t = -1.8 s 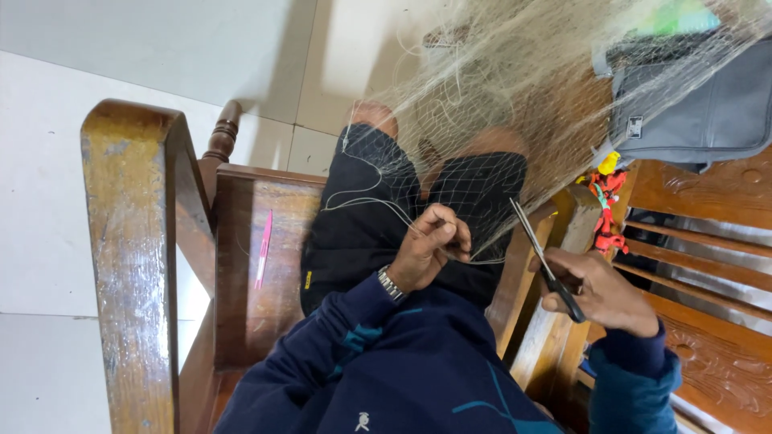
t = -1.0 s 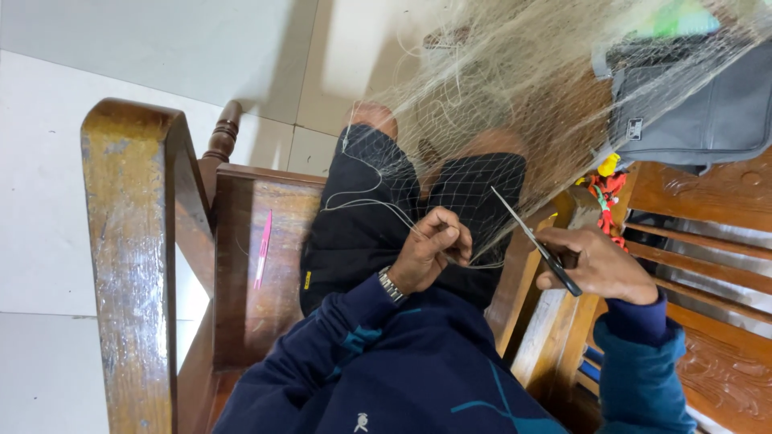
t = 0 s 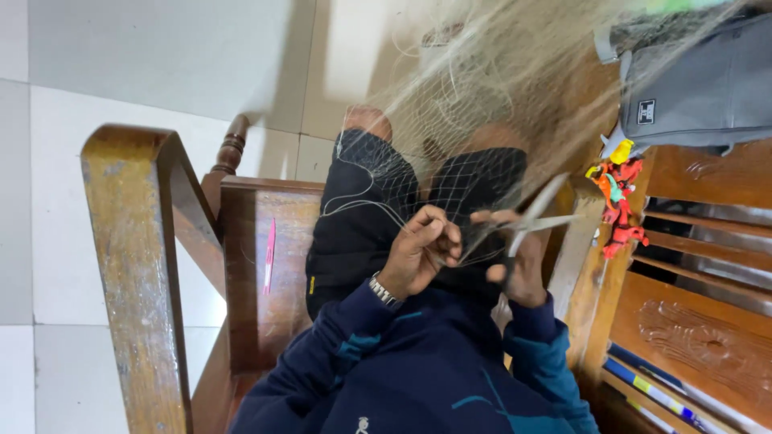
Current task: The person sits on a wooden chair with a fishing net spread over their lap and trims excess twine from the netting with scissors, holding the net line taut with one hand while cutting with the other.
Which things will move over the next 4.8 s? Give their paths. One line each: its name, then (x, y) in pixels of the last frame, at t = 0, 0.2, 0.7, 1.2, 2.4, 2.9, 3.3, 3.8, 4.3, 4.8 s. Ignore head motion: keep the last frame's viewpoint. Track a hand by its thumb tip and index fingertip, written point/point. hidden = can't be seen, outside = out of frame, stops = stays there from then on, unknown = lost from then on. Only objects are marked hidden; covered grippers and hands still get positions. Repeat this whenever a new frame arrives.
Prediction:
black-handled scissors: (521, 229) (577, 249) (595, 269) (589, 262) (568, 225) (595, 235) (596, 230) (603, 229) (574, 256) (533, 257)
translucent fishing net: (513, 108) (522, 113) (537, 110) (527, 102) (512, 91) (512, 99) (503, 96) (494, 89) stops
left hand: (437, 224)/(440, 223) (436, 218)/(437, 217) (456, 226)/(456, 220) (473, 253)/(475, 251) (464, 263)/(466, 258) (433, 229)/(450, 210) (432, 223)/(438, 218) (436, 226)/(441, 223) (435, 228)/(440, 228) (439, 232)/(444, 232)
right hand: (500, 285)/(492, 225) (538, 298)/(542, 245) (566, 316)/(559, 268) (560, 307)/(556, 264) (527, 268)/(541, 214) (549, 270)/(562, 230) (553, 262)/(571, 227) (558, 266)/(573, 227) (564, 309)/(552, 267) (537, 297)/(530, 283)

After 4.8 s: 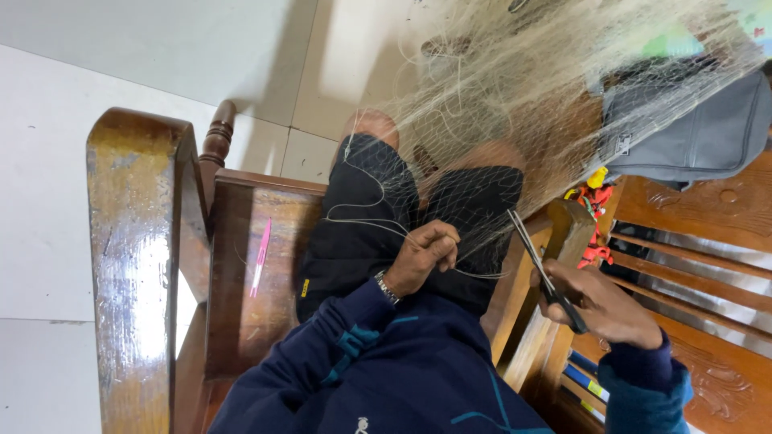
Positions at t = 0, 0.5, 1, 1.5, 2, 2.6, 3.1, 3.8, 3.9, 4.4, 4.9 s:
black-handled scissors: (544, 275) (533, 258) (527, 251) (556, 275) (603, 247) (640, 279) (663, 294) (662, 281) (669, 284) (661, 281) (662, 288)
translucent fishing net: (519, 115) (519, 115) (519, 115) (521, 118) (529, 120) (544, 133) (562, 137) (567, 143) (570, 143) (563, 139) (558, 134)
left hand: (451, 244)/(456, 243) (455, 245)/(458, 245) (455, 246)/(459, 246) (446, 233)/(447, 236) (443, 229)/(447, 230) (441, 223)/(444, 225) (449, 287)/(441, 294) (430, 256)/(428, 271) (378, 240)/(379, 252) (476, 299)/(478, 323) (513, 260)/(529, 246)
right hand: (550, 315)/(535, 299) (538, 297)/(528, 268) (528, 291)/(524, 264) (566, 322)/(536, 294) (553, 283)/(567, 224) (629, 324)/(604, 274) (648, 327)/(624, 289) (650, 318)/(623, 279) stops

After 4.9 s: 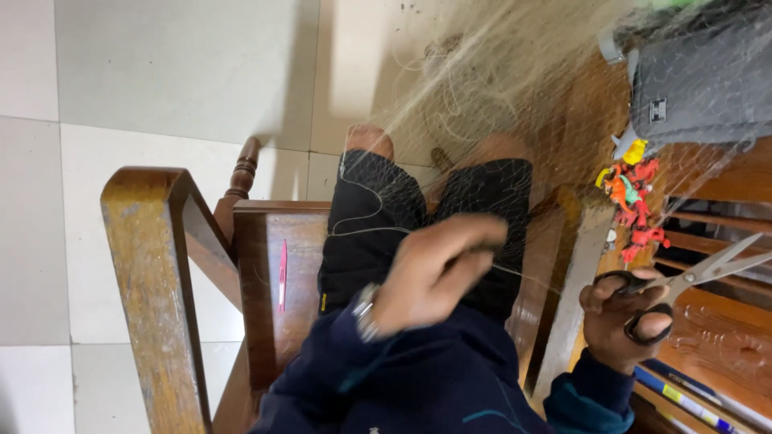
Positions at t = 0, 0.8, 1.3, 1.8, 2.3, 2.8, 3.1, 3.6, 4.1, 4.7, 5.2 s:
black-handled scissors: (685, 280) (654, 284) (650, 266) (658, 264) (577, 302) (508, 287) (511, 283) (503, 285) (512, 275) (508, 278) (521, 273)
translucent fishing net: (546, 123) (525, 118) (518, 117) (515, 116) (512, 118) (510, 117) stops
left hand: (478, 264)/(488, 249) (469, 241)/(476, 221) (462, 255)/(461, 256) (460, 253)/(462, 254) (456, 244)/(460, 244) (455, 239)/(460, 240) stops
right hand: (669, 319)/(639, 275) (648, 320)/(620, 276) (630, 299)/(618, 258) (627, 287)/(628, 255) (553, 346)/(538, 294) (511, 338)/(481, 300) (510, 330)/(488, 297) (506, 333)/(481, 303) (509, 322)/(491, 295) (508, 325)/(489, 300) (515, 314)/(511, 292)

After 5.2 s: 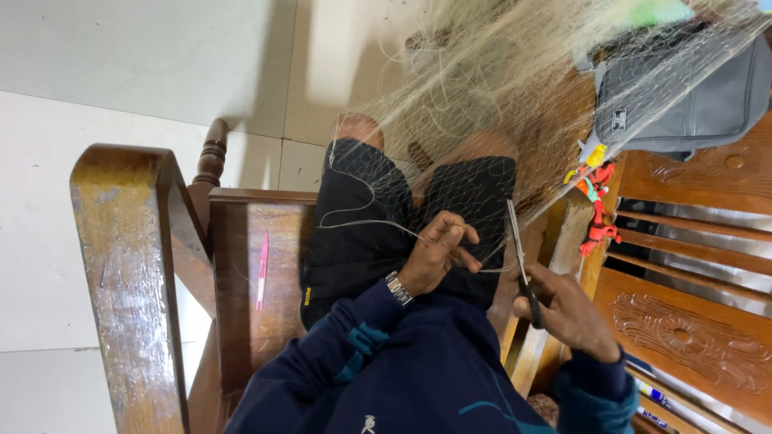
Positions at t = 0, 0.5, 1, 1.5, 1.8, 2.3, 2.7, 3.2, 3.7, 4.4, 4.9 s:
black-handled scissors: (522, 265) (521, 254) (520, 248) (520, 245) (519, 245) (520, 244) (517, 248) (522, 262) (509, 258) (505, 241) (505, 239)
right hand: (519, 304)/(510, 283) (512, 288)/(510, 268) (511, 284)/(510, 263) (512, 280)/(512, 263) (511, 283)/(511, 264) (512, 283)/(510, 261) (510, 287)/(510, 265) (518, 295)/(505, 285) (509, 286)/(489, 277) (496, 263)/(482, 257) (481, 267)/(481, 259)

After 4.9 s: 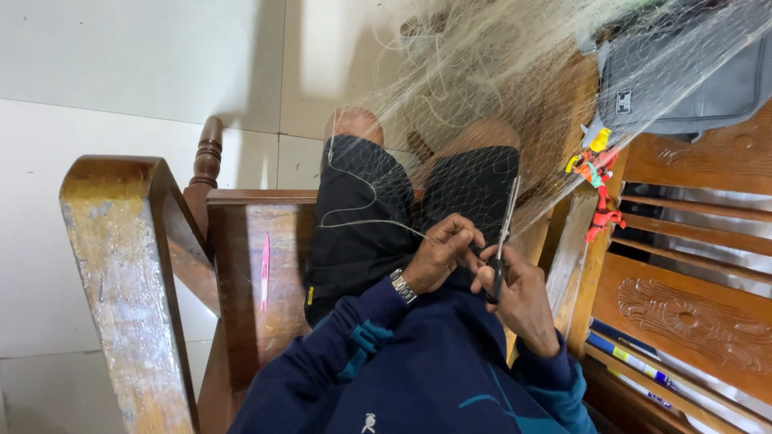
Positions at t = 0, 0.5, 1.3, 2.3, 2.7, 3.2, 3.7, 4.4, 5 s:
black-handled scissors: (504, 239) (504, 236) (516, 287) (501, 257) (501, 254) (502, 255) (505, 264) (517, 263) (520, 256)
right hand: (480, 268)/(481, 259) (475, 266)/(481, 256) (525, 337)/(489, 304) (509, 292)/(482, 269) (505, 290)/(483, 268) (504, 292)/(484, 271) (507, 301)/(487, 277) (515, 299)/(526, 294) (521, 291)/(543, 292)

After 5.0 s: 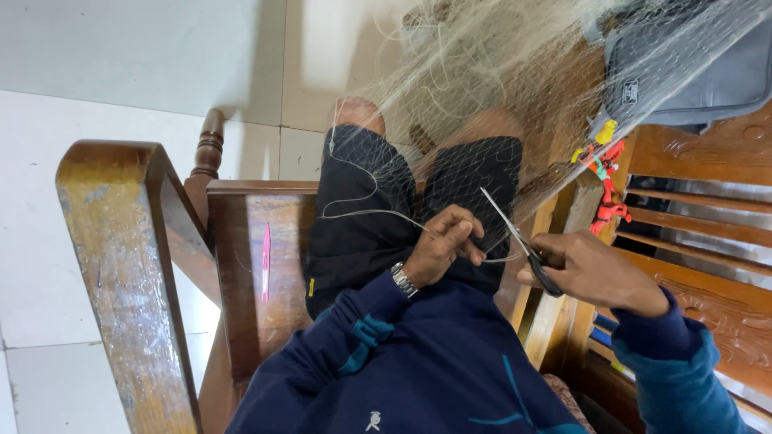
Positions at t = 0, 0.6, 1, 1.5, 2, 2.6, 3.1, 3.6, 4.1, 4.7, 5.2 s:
black-handled scissors: (521, 242) (537, 243) (539, 263) (531, 254) (548, 254) (565, 245) (595, 250) (501, 255) (502, 245) (502, 235) (505, 228)
translucent fishing net: (519, 99) (519, 97) (518, 94) (518, 91) (511, 81) (499, 83) (505, 87) stops
left hand: (468, 227)/(470, 227) (467, 224)/(468, 224) (474, 229)/(476, 225) (478, 236)/(482, 233) (482, 246)/(482, 247) (482, 245)/(483, 246) (481, 244)/(481, 246) (483, 244)/(482, 245) (483, 245)/(482, 246) (487, 246)/(489, 244) (487, 247)/(489, 244)
right hand: (522, 278)/(544, 278) (539, 276)/(536, 278) (530, 304)/(519, 279) (483, 286)/(502, 235) (509, 278)/(526, 242) (528, 265)/(540, 237) (551, 279)/(557, 243) (509, 295)/(485, 281) (508, 275)/(490, 277) (505, 258)/(490, 260) (504, 252)/(497, 256)

